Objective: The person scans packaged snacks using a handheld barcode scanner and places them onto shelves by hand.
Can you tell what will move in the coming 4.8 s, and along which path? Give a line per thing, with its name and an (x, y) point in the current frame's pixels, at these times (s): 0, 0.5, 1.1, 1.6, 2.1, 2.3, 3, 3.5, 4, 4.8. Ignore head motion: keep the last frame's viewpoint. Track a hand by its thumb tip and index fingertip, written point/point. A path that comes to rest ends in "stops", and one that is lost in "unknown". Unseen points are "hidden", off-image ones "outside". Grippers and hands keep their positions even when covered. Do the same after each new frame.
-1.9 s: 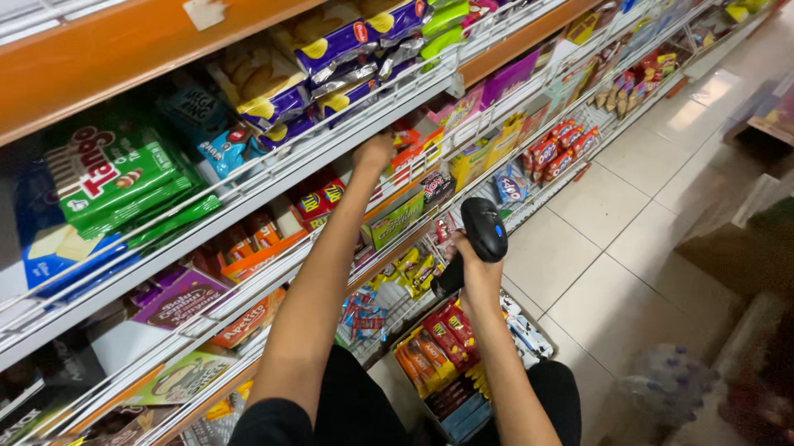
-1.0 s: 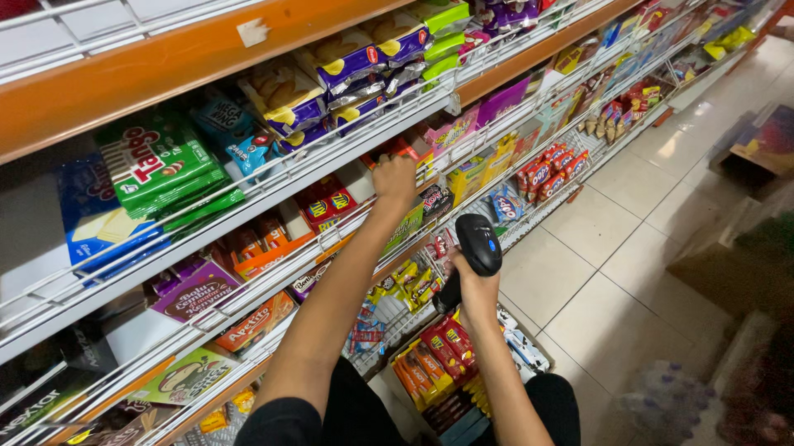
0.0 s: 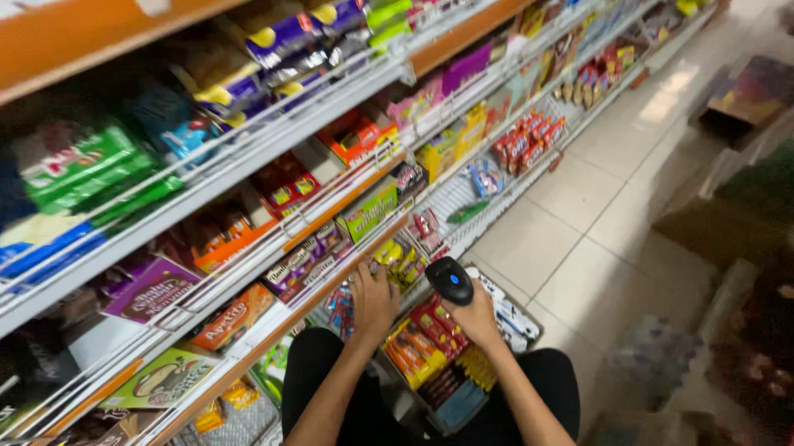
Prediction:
black handheld barcode scanner: (450, 281) (487, 311) (494, 304) (492, 275) (432, 308) (435, 334) (465, 298) (469, 270) (472, 267) (471, 262)
orange and yellow Snaps packet: hidden (464, 275) (468, 270) (462, 294) (395, 313) (397, 312) (430, 304) (379, 179) (381, 147) (381, 145)
left hand: (393, 286)/(382, 266) (446, 322)/(435, 304) (460, 279)/(460, 272) (456, 300)/(449, 284) (385, 301)/(410, 304) (380, 293)/(409, 294) (428, 306)/(420, 282) (364, 188)/(359, 173) (371, 146)/(369, 137) (377, 162)/(379, 154)
right hand: (446, 300)/(455, 288) (490, 327)/(496, 314) (494, 320)/(501, 307) (484, 292)/(484, 287) (439, 331)/(437, 304) (450, 349)/(434, 318) (441, 308)/(449, 289) (445, 274)/(448, 270) (447, 273)/(451, 263) (446, 269)/(450, 262)

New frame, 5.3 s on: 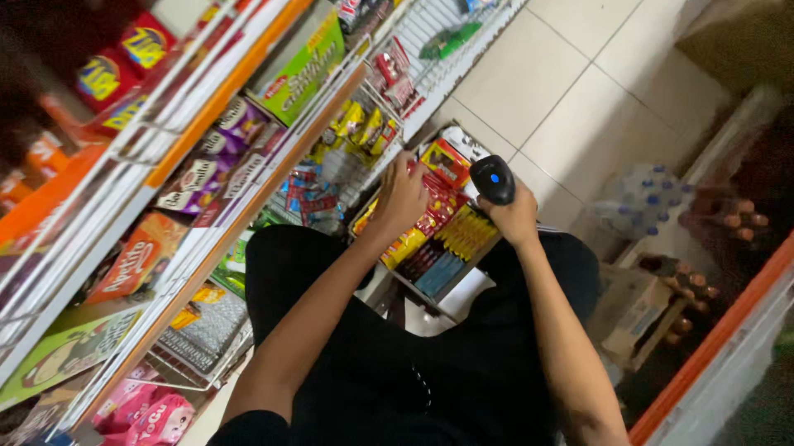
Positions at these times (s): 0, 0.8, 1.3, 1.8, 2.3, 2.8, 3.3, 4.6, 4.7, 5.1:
black handheld barcode scanner: (493, 180) (474, 198) (477, 184) (425, 245) (442, 232) (448, 216) (430, 165) (479, 167) (479, 164) (480, 170)
orange and yellow Snaps packet: (447, 162) (444, 168) (431, 201) (399, 224) (391, 235) (372, 215) outside outside outside outside
left hand: (424, 187)/(424, 171) (449, 174)/(438, 166) (427, 206)/(418, 175) (394, 225)/(388, 202) (387, 224)/(389, 206) (374, 233)/(373, 191) outside outside outside (418, 167)/(416, 144)
right hand: (480, 199)/(493, 180) (473, 220)/(479, 202) (468, 205)/(468, 201) (430, 271)/(432, 235) (433, 263)/(439, 241) (423, 230)/(426, 221) (391, 184)/(397, 168) (445, 181)/(450, 171) (448, 180)/(447, 169) (468, 198)/(481, 173)

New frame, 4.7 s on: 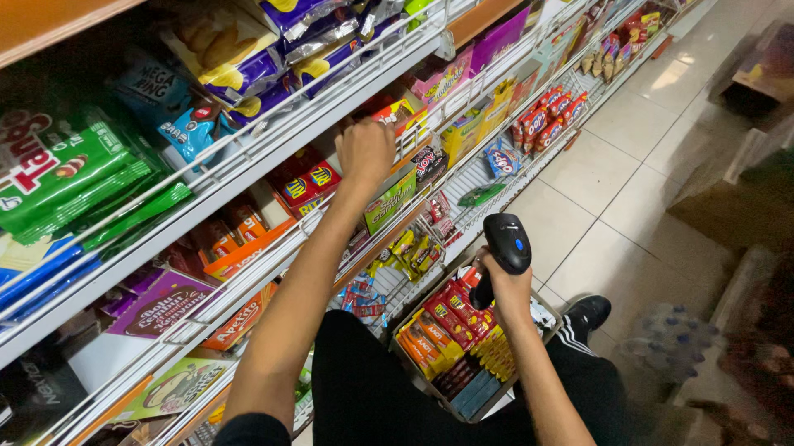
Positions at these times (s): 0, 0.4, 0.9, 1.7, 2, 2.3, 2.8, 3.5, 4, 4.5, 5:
black handheld barcode scanner: (506, 244) (505, 256) (511, 311) (511, 309) (512, 302) (523, 368) (481, 404) (473, 342) (496, 321) (473, 284) (474, 288)
orange and yellow Snaps packet: (392, 118) (378, 132) (378, 132) (378, 132) (378, 132) (378, 132) (378, 132) (378, 132) (378, 132) hidden hidden
orange and yellow Snaps packet: (469, 278) (469, 278) (469, 278) (463, 289) (470, 310) (462, 322) (449, 334) (428, 319) (404, 250) (397, 134) (399, 137)
left hand: (392, 128)/(379, 137) (457, 252)/(456, 235) (466, 295)/(465, 276) (466, 293)/(461, 286) (466, 322)/(459, 293) (449, 327)/(452, 287) (438, 340)/(436, 303) (434, 315)/(431, 289) (408, 259)/(421, 239) (384, 128)/(369, 110) (389, 139)/(378, 120)
right hand: (484, 255)/(483, 248) (496, 277)/(505, 259) (513, 331)/(519, 320) (514, 327)/(516, 318) (515, 318)/(520, 304) (544, 393)/(538, 358) (513, 431)/(498, 388) (462, 371)/(466, 338) (481, 345)/(490, 320) (462, 311)/(473, 282) (464, 313)/(471, 291)

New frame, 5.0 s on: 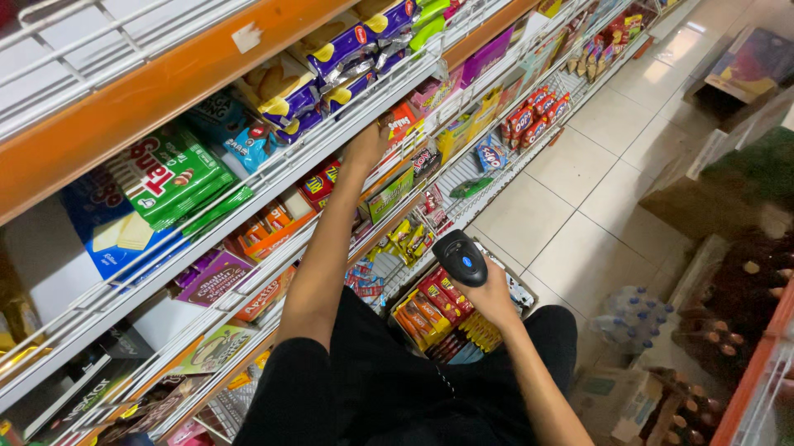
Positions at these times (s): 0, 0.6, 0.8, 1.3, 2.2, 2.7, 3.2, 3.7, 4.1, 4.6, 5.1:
black handheld barcode scanner: (460, 259) (453, 246) (449, 247) (486, 253) (493, 284) (494, 286) (483, 282) (454, 349) (440, 359) (436, 335) (434, 279)
orange and yellow Snaps packet: (397, 126) (403, 134) (407, 133) (385, 140) stops
red Ritz cracker packet: hidden hidden hidden hidden (431, 297) (430, 301) (449, 296) (407, 302) (390, 306) (389, 311) (372, 247)
left hand: (388, 128)/(378, 110) (394, 156)/(396, 137) (393, 154)/(390, 138) (426, 203)/(428, 185) (452, 301)/(452, 286) (451, 300)/(444, 299) (447, 307)/(431, 283) (406, 311)/(403, 299) (391, 317)/(388, 307) (388, 317)/(402, 293) (389, 280)/(366, 250)
right hand: (451, 280)/(458, 262) (444, 269)/(450, 248) (442, 268)/(448, 253) (478, 273)/(480, 263) (492, 295)/(496, 281) (494, 297)/(497, 283) (481, 298)/(484, 289) (484, 353)/(465, 332) (472, 367)/(450, 344) (424, 350)/(423, 337) (405, 298)/(414, 286)

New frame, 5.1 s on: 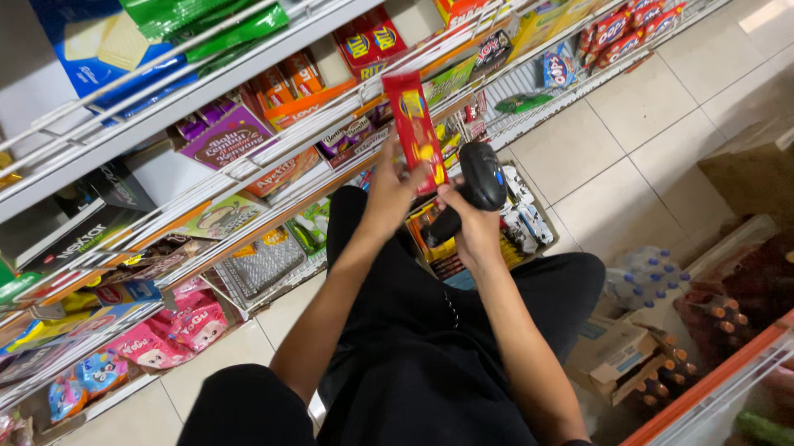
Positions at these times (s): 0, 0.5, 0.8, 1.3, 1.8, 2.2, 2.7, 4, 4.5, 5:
black handheld barcode scanner: (480, 177) (477, 150) (482, 153) (474, 160) (482, 172) (528, 201) (522, 225) (497, 247) (483, 245) (474, 230)
red Ritz cracker packet: (416, 130) (395, 18) (399, 28) (377, 36) (376, 29) (398, 41) stops
red Ritz cracker packet: hidden hidden hidden hidden hidden (472, 214) (448, 230) (432, 227) (421, 227) (426, 202)
left hand: (427, 169)/(409, 131) (406, 10)/(384, 1) (413, 26)/(400, 30) (415, 61)/(409, 47) (404, 53)/(414, 25) (476, 168)/(482, 156) (458, 235)/(460, 225) (427, 201)/(463, 209) (412, 197)/(452, 206) (430, 209)/(424, 185)
right hand: (442, 190)/(454, 180) (439, 163)/(452, 154) (448, 164)/(457, 159) (445, 170)/(449, 166) (455, 184)/(455, 179) (510, 217)/(511, 210) (511, 238)/(519, 227) (509, 275)/(507, 242) (494, 273)/(489, 233) (439, 246)/(453, 224)

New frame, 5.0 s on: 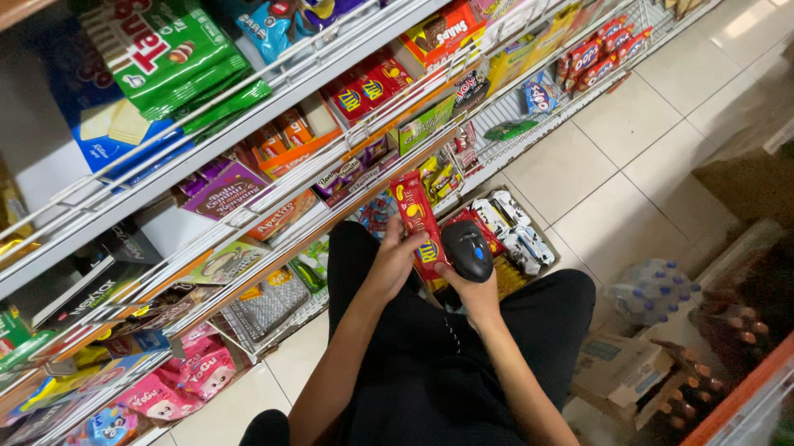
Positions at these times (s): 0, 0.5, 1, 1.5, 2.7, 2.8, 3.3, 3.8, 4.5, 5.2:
black handheld barcode scanner: (468, 250) (473, 188) (477, 200) (475, 200) (521, 243) (515, 241) (496, 261) (496, 261) (524, 233) (483, 269)
red Ritz cracker packet: (419, 227) (390, 100) (387, 78) (385, 80) hidden hidden hidden hidden hidden hidden
red Ritz cracker packet: hidden hidden hidden hidden (466, 229) (466, 229) (466, 229) (472, 231) (472, 237) (422, 259)
left hand: (424, 233)/(417, 210) (409, 130)/(383, 93) (400, 88)/(375, 63) (400, 75)/(386, 74) (467, 251)/(465, 240) (466, 251)/(466, 239) (470, 231)/(481, 215) (479, 227)/(482, 221) (474, 235)/(472, 224) (414, 258)/(442, 263)
right hand: (435, 268)/(447, 246) (439, 205)/(447, 190) (447, 213)/(452, 199) (444, 216)/(451, 202) (513, 256)/(516, 248) (508, 256)/(514, 245) (498, 277)/(502, 259) (498, 277)/(502, 260) (517, 249)/(524, 238) (494, 295)/(494, 264)

